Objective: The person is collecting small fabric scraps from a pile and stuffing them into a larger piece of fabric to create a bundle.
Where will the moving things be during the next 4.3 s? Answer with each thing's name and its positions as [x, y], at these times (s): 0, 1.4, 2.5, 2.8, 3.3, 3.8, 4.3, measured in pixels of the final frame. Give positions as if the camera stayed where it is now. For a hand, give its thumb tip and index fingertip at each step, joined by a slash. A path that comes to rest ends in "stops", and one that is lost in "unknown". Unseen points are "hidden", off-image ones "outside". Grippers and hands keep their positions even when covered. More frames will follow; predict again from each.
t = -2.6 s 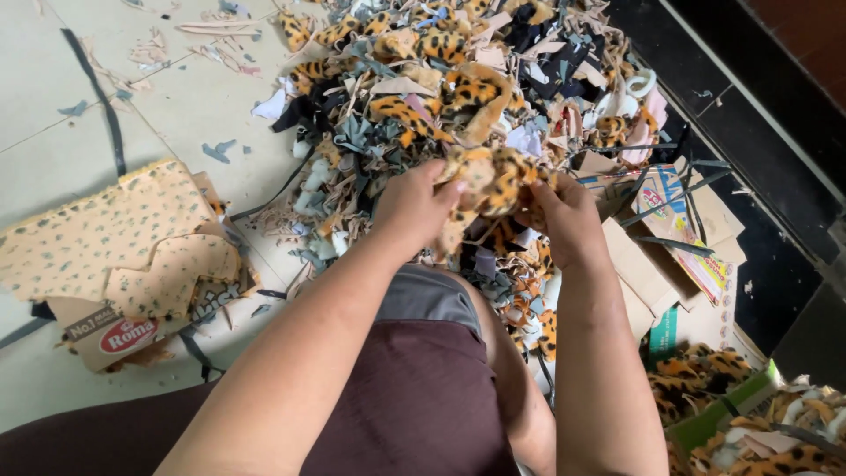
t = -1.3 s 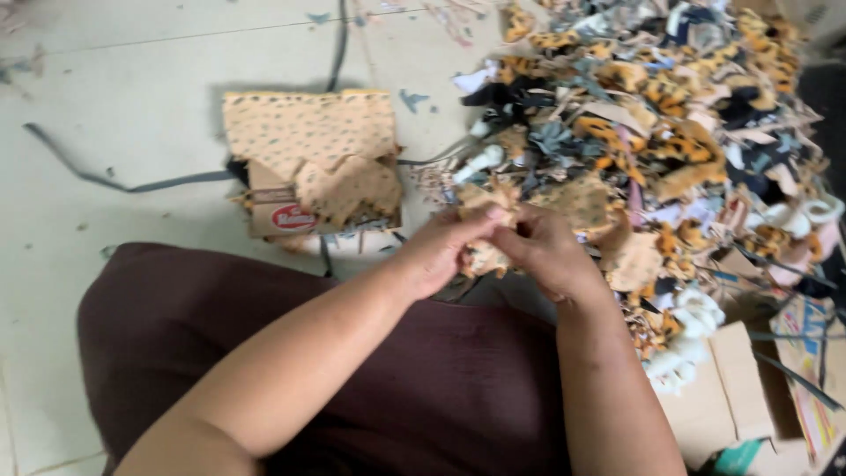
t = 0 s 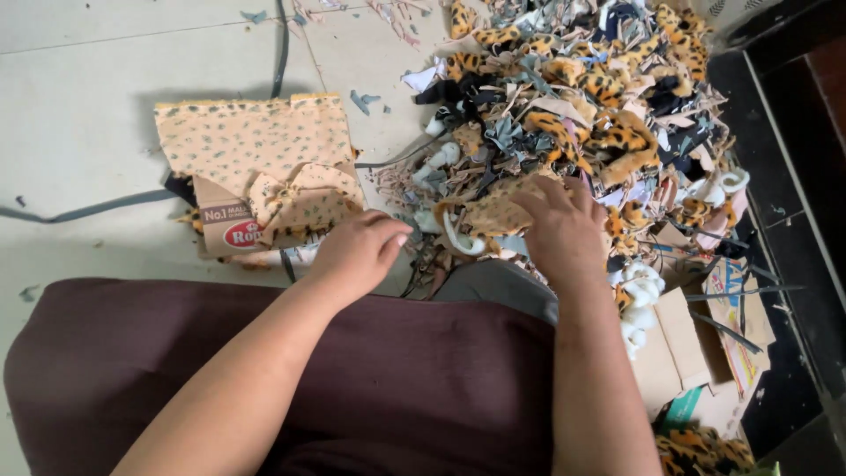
rectangular tan-backed leopard fabric piece: [506, 208] [223, 191] [236, 198] stops
handful of mixed fabric scraps: hidden hidden hidden hidden [554, 177] [714, 137] [545, 156]
orange leopard-print fur scrap: [555, 134] [555, 134] [555, 134] [555, 134] [554, 134] [653, 96] [507, 93]
left hand: [401, 235]/[409, 231] [208, 191]/[192, 164] [455, 238]/[460, 228] [534, 181]/[559, 145] [541, 181]/[554, 171] [546, 163]/[555, 136] [509, 112]/[527, 136]
right hand: [538, 226]/[515, 200] [255, 216]/[256, 209] [590, 260]/[596, 258] [578, 196]/[564, 167] [553, 192]/[554, 163] [777, 140]/[801, 115] [573, 157]/[576, 134]

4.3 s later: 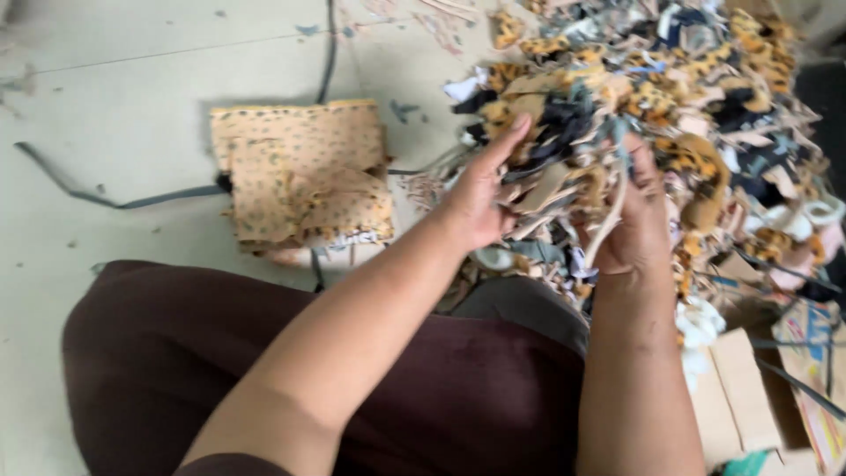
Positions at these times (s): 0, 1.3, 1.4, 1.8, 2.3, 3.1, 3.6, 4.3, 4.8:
handful of mixed fabric scraps: [568, 165] [281, 173] [290, 179] [296, 176] [290, 163] [294, 147] [276, 151] [275, 155] [265, 156]
orange leopard-print fur scrap: [531, 98] [309, 124] [309, 143] [416, 82] [552, 181] stops
left hand: [525, 116]/[551, 144] [277, 157]/[275, 125] [285, 154]/[280, 126] [317, 188]/[301, 134] [274, 148]/[256, 109] [238, 120]/[227, 110] [208, 113]/[215, 118] [156, 124]/[172, 116] [216, 174]/[217, 174]
right hand: [600, 167]/[607, 144] [285, 136]/[267, 90] [299, 130]/[287, 109] [366, 67]/[372, 43] [497, 151]/[496, 116] [362, 137]/[369, 115] [305, 105]/[277, 86] [292, 98]/[284, 96] [314, 144]/[282, 126]

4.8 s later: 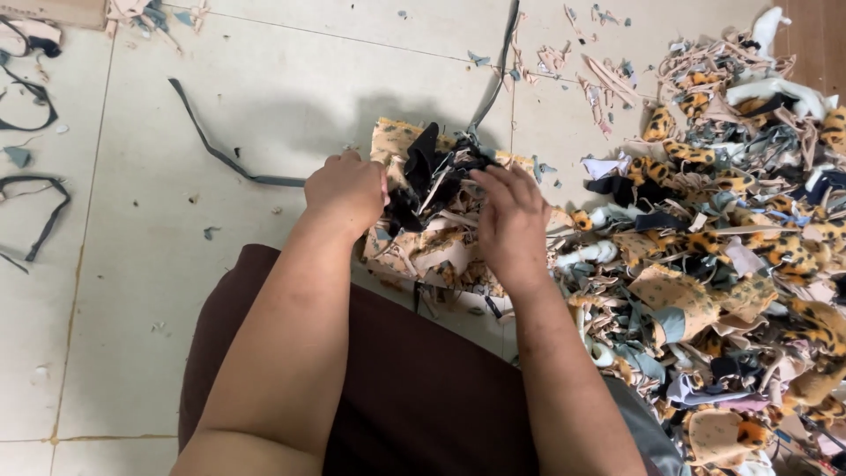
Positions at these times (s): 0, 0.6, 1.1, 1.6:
left hand: [380, 194]/[374, 191] [363, 148]/[372, 145] [418, 163]/[427, 128] [456, 200]/[458, 166]
right hand: [495, 205]/[469, 176] [440, 167]/[445, 149] [535, 212]/[532, 170] [453, 208]/[464, 176]

